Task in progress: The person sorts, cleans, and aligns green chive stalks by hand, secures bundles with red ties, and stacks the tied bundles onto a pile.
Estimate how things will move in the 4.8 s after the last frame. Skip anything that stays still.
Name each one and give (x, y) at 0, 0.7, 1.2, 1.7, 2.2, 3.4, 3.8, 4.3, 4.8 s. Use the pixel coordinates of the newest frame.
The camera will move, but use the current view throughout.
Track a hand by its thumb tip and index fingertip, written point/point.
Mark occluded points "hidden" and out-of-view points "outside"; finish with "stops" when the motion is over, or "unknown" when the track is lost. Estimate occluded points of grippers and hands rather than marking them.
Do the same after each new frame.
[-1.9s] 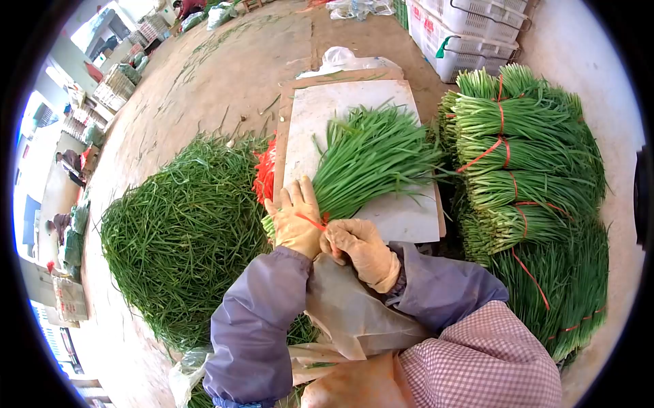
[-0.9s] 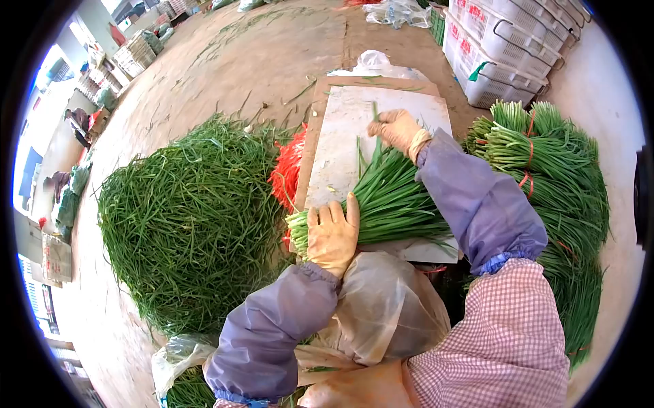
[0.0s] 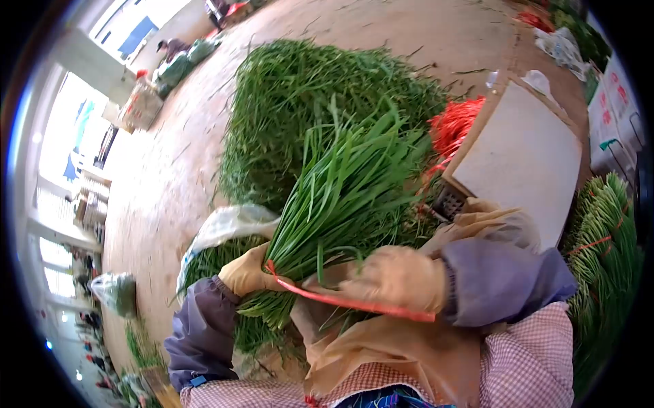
chive bundle bound with a red tie: (327, 204) (305, 268) (305, 271) (302, 263) (298, 275) (313, 275) (301, 268) stops
left hand: (294, 288)/(295, 248) (264, 336)/(275, 307) (268, 341)/(278, 310) (258, 331)/(280, 307) (255, 328)/(293, 315) (275, 296)/(309, 299) (274, 291)/(306, 289) (277, 298)/(305, 293) (277, 298)/(310, 294)
right hand: (370, 298)/(349, 283) (371, 182)/(365, 175) (340, 234)/(344, 235) (403, 187)/(404, 183) (405, 178)/(403, 172) (333, 295)/(336, 288) (325, 363)/(329, 357) (376, 236)/(370, 217) (310, 278)/(310, 269)

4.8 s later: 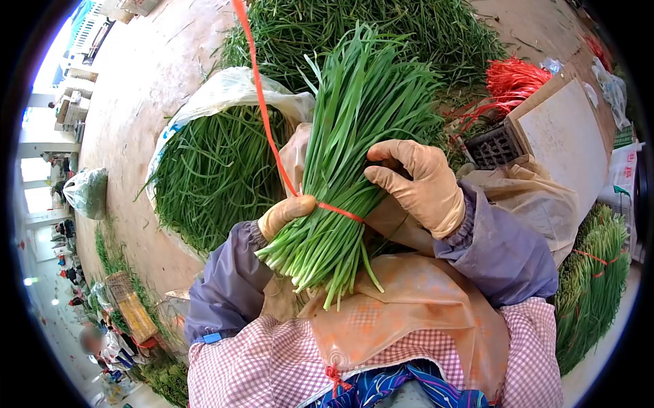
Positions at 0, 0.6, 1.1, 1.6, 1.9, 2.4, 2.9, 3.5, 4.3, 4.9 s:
chive bundle bound with a red tie: (349, 158) (353, 160) (354, 162) (356, 160) (355, 161) (348, 162) (355, 165) (402, 163) (608, 221) (550, 352)
left hand: (306, 196)/(346, 198) (305, 194)/(347, 195) (315, 198)/(349, 201) (314, 195)/(352, 199) (318, 198)/(352, 199) (323, 204)/(354, 195) (320, 199)/(350, 204) (346, 149)/(342, 137) unknown
right hand: (372, 173)/(373, 160) (443, 151)/(442, 153) (361, 179)/(362, 172) (408, 162)/(400, 158) (374, 181)/(377, 171) (366, 188)/(363, 180) (469, 137)/(460, 135) (416, 253)/(446, 140) unknown

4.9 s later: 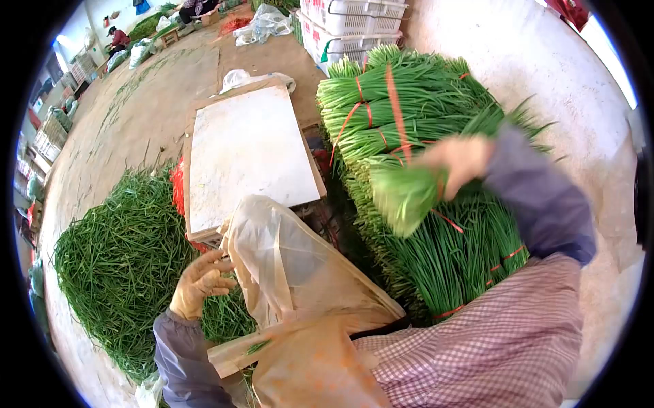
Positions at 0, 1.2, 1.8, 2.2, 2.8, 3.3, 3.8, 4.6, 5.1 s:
chive bundle bound with a red tie: (455, 173) (439, 203) hidden hidden hidden hidden hidden hidden hidden
red plastic tie strip: hidden hidden (158, 234) (159, 254) (235, 171) hidden hidden hidden hidden
white plastic bag of chives: (150, 393) (150, 393) (150, 393) (150, 393) (150, 393) (150, 393) outside (199, 407) (208, 407)
left hand: (215, 272)/(220, 254) (201, 302)/(205, 298) (206, 359)/(202, 345) (207, 364)/(196, 350) (206, 371)/(188, 354) outside outside outside/(157, 407) (145, 407)/(137, 407)
right hand: (450, 196)/(412, 164) (474, 79)/(470, 79) (165, 237)/(167, 234) (169, 239)/(171, 236) (244, 144)/(250, 140) (157, 390)/(152, 391) (152, 377)/(139, 379) (146, 379)/(146, 378) (154, 372)/(149, 365)

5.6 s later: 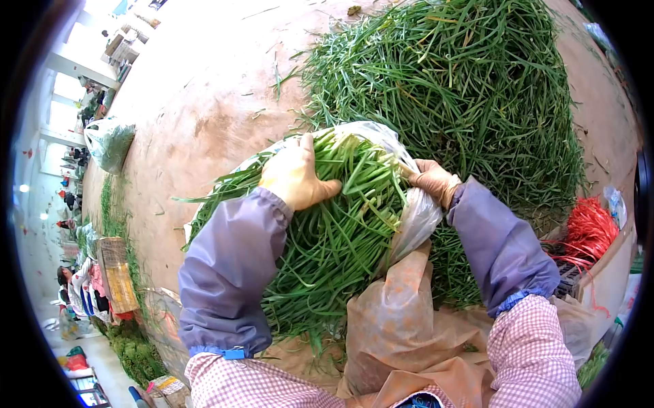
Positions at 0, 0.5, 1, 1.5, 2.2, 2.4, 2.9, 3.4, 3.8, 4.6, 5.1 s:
white plastic bag of chives: (322, 222) (316, 221) (318, 222) (296, 229) stops
untied bunch of green chives: (307, 184) (302, 179) (271, 196) (238, 224) (229, 272) (226, 281) (227, 265) (208, 322) (238, 366) (531, 244) (513, 299)
left hand: (333, 186)/(304, 135) (311, 193)/(292, 146) (285, 206)/(265, 166) (250, 240)/(220, 199) (211, 270)/(230, 238) (239, 283)/(235, 250) (332, 310)/(326, 289) (341, 236)/(324, 208) (330, 237)/(309, 207) (243, 166)/(245, 158) (273, 121)/(272, 121)
right hand: (403, 177)/(396, 170) (401, 178)/(396, 170) (416, 169)/(416, 159) (261, 243)/(291, 153) (227, 317)/(187, 248) (226, 308)/(181, 265) (205, 213)/(203, 188) (202, 300)/(186, 244) outside/(261, 369) unknown

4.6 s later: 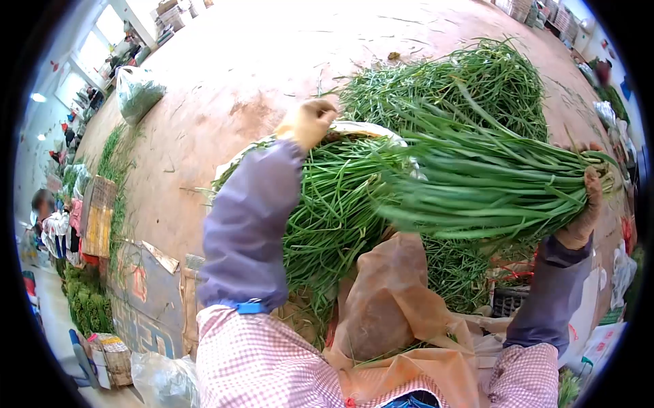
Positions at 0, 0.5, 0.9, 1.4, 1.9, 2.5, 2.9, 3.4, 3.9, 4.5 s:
untied bunch of green chives: (490, 184) (485, 256) (507, 205) (446, 341) (487, 346) (459, 304) (419, 302) (474, 262) (483, 281) (403, 304)
left hand: (328, 118)/(326, 116) (333, 110)/(330, 111) (548, 135)/(530, 71) (369, 378)/(367, 334) (493, 354)/(488, 329) (477, 308)/(457, 295) (439, 288)/(430, 299) (481, 279)/(464, 249) (465, 347)/(461, 314) (378, 373)/(379, 354)
right hand: (592, 177)/(587, 144) (564, 241)/(565, 221) (606, 209)/(600, 161) (534, 287)/(525, 262) (543, 286)/(531, 260) (467, 296)/(446, 292) (436, 276)/(410, 283) (472, 254)/(471, 243) (481, 289)/(483, 271) (521, 237)/(515, 239)

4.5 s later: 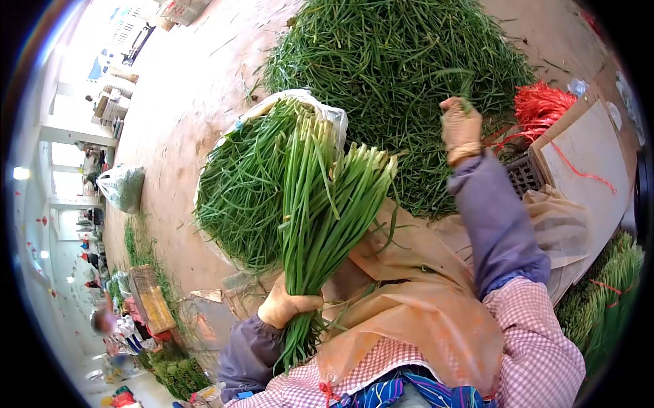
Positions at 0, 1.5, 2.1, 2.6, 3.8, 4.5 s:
untied bunch of green chives: (319, 230) (329, 234) (327, 230) (324, 227) (331, 226) (336, 225)
left hand: (322, 303)/(321, 284) (330, 300)/(331, 274) (326, 303)/(330, 297) (319, 304)/(331, 285) (328, 302)/(331, 292) (332, 301)/(333, 285)
right hand: (437, 101)/(431, 107) (349, 220)/(334, 203) (427, 195)/(429, 170) (422, 199)/(421, 164) (440, 169)/(436, 134) (399, 189)/(392, 172)

